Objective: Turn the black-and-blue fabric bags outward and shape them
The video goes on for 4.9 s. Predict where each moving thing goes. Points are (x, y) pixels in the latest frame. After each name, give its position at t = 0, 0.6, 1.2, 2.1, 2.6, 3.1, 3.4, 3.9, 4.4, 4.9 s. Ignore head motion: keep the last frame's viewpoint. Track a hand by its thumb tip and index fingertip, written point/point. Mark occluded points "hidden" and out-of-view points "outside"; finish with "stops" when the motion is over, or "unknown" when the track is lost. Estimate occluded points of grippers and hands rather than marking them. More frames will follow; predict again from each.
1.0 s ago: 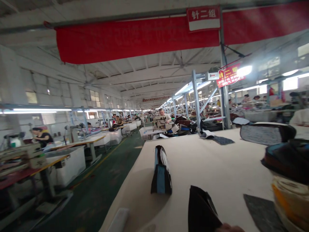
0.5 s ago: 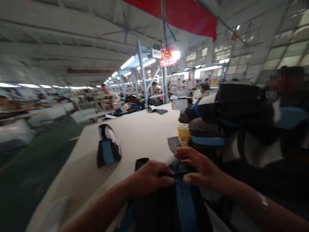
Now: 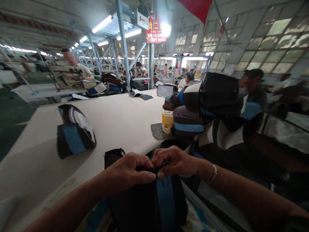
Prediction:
black-and-blue fabric bag: (147, 200) (149, 194) (148, 194) (146, 208) (155, 209) (143, 213) (114, 227) outside outside (119, 229)
left hand: (156, 176)/(152, 177) (153, 173)/(152, 176) (151, 172)/(151, 179) (157, 179)/(141, 188) (152, 186)/(144, 197) unknown
right hand: (162, 181)/(160, 172) (157, 178)/(156, 168) (156, 171)/(157, 168) (160, 184)/(157, 185) (159, 186)/(157, 184) (134, 176)/(140, 175) (119, 199)/(116, 184) (108, 228)/(112, 193) (116, 209)/(118, 193) (120, 192)/(127, 192)

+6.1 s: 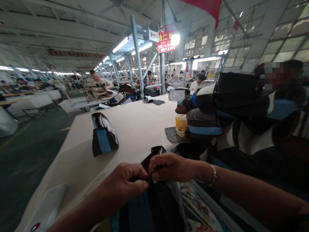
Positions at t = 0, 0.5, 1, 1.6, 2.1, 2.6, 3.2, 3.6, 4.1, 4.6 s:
black-and-blue fabric bag: (154, 205) (154, 207) (156, 205) (158, 205) (158, 210) (158, 209) (161, 212) (160, 213) (170, 217) (166, 214)
left hand: (147, 184)/(144, 188) (149, 186)/(150, 192) (150, 188)/(149, 197) (150, 186)/(145, 197) (151, 185)/(146, 197) (150, 178)/(148, 193) (153, 187)/(147, 198) (155, 189)/(151, 198) (165, 192)/(154, 208) (155, 178)/(155, 199)
right hand: (154, 181)/(153, 179) (157, 182)/(158, 182) (156, 167)/(154, 166) (155, 180)/(155, 180) (155, 196)/(155, 180) (157, 180)/(155, 179) (158, 187)/(158, 180) (166, 189)/(163, 188) (175, 188)/(170, 188) (169, 192)/(177, 192)

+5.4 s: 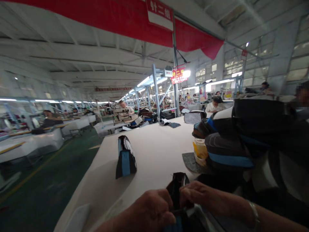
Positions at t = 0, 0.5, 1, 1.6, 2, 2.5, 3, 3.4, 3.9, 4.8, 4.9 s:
black-and-blue fabric bag: (186, 216) (180, 183) (169, 208) outside outside (196, 231) (193, 231) outside outside outside outside
left hand: (180, 221)/(160, 227) (175, 197)/(176, 185) (147, 183)/(152, 196) (183, 213)/(182, 206) (189, 211)/(183, 206) (197, 206)/(190, 211) (190, 202)/(192, 208) (189, 194)/(188, 212) (196, 214)/(185, 228) (180, 210)/(176, 209) (186, 213)/(181, 217)
right hand: (185, 195)/(189, 214) (173, 214)/(173, 213) (195, 208)/(202, 209) (192, 221)/(195, 215) (198, 217)/(197, 212) (201, 218)/(199, 206) (199, 205)/(197, 205) (202, 215)/(197, 216) (202, 201)/(201, 209) outside/(186, 206) outside/(188, 206)

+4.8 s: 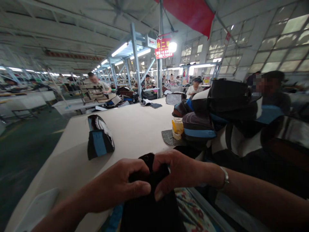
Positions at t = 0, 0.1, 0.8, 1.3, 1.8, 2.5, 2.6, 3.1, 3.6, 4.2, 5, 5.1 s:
black-and-blue fabric bag: (150, 206) (150, 208) (159, 205) (160, 206) (159, 207) (162, 209) (161, 209) (161, 207) (160, 209) (160, 209) (161, 213) (161, 213)
left hand: (150, 184)/(147, 182) (156, 185)/(151, 188) (163, 183)/(155, 190) (158, 186)/(155, 191) (158, 183)/(154, 189) (159, 188)/(157, 197) (160, 187)/(158, 196) (158, 186)/(153, 196) (157, 189)/(153, 196) (157, 183)/(151, 194) (161, 181)/(154, 201) (163, 188)/(156, 202)
right hand: (158, 208)/(158, 178) (159, 213)/(159, 178) (168, 188)/(164, 178) (165, 186)/(163, 178) (164, 177)/(163, 178) (163, 162)/(162, 163) (165, 163)/(161, 168) (165, 179)/(161, 179) (164, 194)/(163, 181) (166, 183)/(163, 183) (171, 195)/(167, 197) (173, 197)/(168, 198)

